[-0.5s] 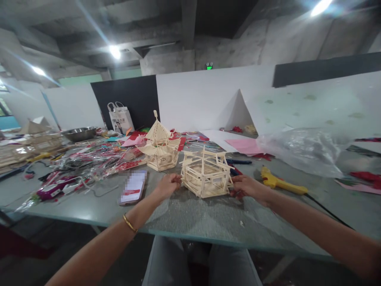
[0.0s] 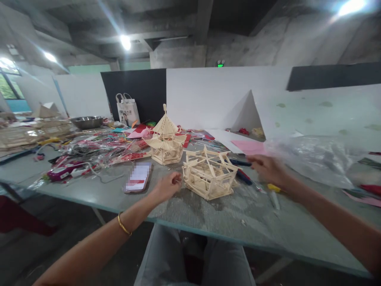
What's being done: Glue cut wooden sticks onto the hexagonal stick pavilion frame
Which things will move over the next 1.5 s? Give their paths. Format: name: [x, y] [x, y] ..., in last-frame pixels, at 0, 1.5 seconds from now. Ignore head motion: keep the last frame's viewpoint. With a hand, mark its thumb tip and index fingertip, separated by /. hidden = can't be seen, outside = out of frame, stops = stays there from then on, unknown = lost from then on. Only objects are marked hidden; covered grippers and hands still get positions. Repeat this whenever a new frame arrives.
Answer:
left hand: [180, 184]/[183, 177] [192, 169]/[195, 162]

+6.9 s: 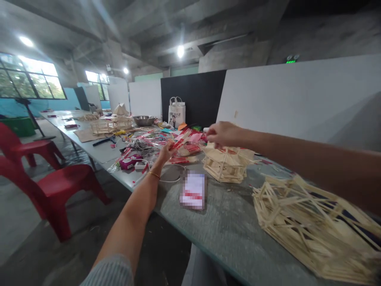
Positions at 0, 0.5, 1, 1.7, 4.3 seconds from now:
red and clear stick wrapper: [180, 141] [178, 136] [176, 135] [203, 125] hidden
right hand: [210, 141]/[208, 141] [182, 131]/[183, 133] [184, 129]/[183, 132] [213, 109]/[212, 110] [352, 212]/[364, 222]

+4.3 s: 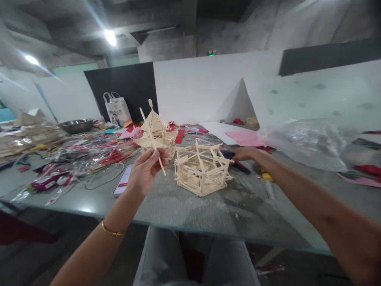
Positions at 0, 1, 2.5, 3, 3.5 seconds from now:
blue-handled cutters: [236, 162] [225, 153] [228, 156] stops
single wooden stick: [153, 141] [146, 173] [155, 183] [152, 181] [152, 174]
left hand: [161, 152]/[164, 152] [149, 183]/[152, 182] [165, 198]/[165, 197] [166, 198]/[166, 198] [164, 192]/[164, 190]

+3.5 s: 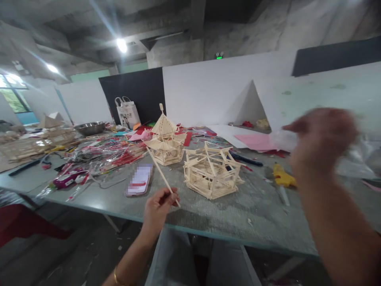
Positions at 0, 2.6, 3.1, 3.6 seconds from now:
single wooden stick: [163, 176] [217, 149] [222, 150] [233, 154]
left hand: [176, 195]/[175, 193] [216, 156]/[213, 157] [223, 155]/[219, 155] [229, 161]/[225, 159]

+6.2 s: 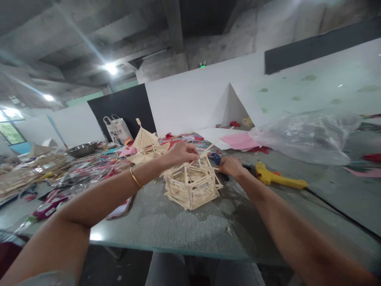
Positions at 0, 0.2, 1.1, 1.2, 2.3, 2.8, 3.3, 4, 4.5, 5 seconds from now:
blue-handled cutters: hidden [220, 159] [223, 202] [192, 225] [172, 193] [173, 203] [178, 202] [185, 201] [180, 196] hidden
single wooden stick: [201, 155] [205, 133] [128, 160] [123, 172] [127, 198] [129, 190] [136, 184] [156, 179] [151, 175] [147, 177]
left hand: [199, 159]/[198, 160] [196, 147]/[194, 148] [126, 174]/[125, 175] [121, 188]/[119, 190] [127, 211]/[127, 214] [129, 203]/[129, 206] [135, 198]/[135, 200] [153, 190]/[153, 191] [150, 187]/[149, 188] [145, 191]/[144, 192]

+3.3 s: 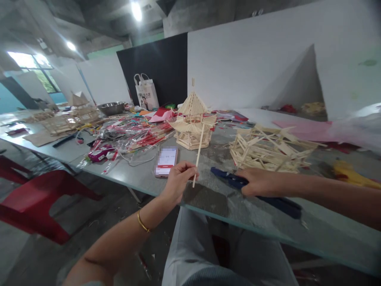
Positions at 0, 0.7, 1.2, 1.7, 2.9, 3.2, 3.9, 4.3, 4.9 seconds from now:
blue-handled cutters: [239, 183] [256, 185] [251, 179] hidden [272, 197] [260, 189] [252, 186] [250, 183] [249, 184]
single wooden stick: [198, 155] [214, 154] [210, 149] [207, 150] [218, 154] stops
left hand: [199, 169]/[196, 171] [211, 165]/[209, 166] [208, 161]/[206, 162] [205, 163]/[202, 165] [213, 168]/[212, 169] [212, 167]/[213, 169] [211, 166]/[211, 169] stops

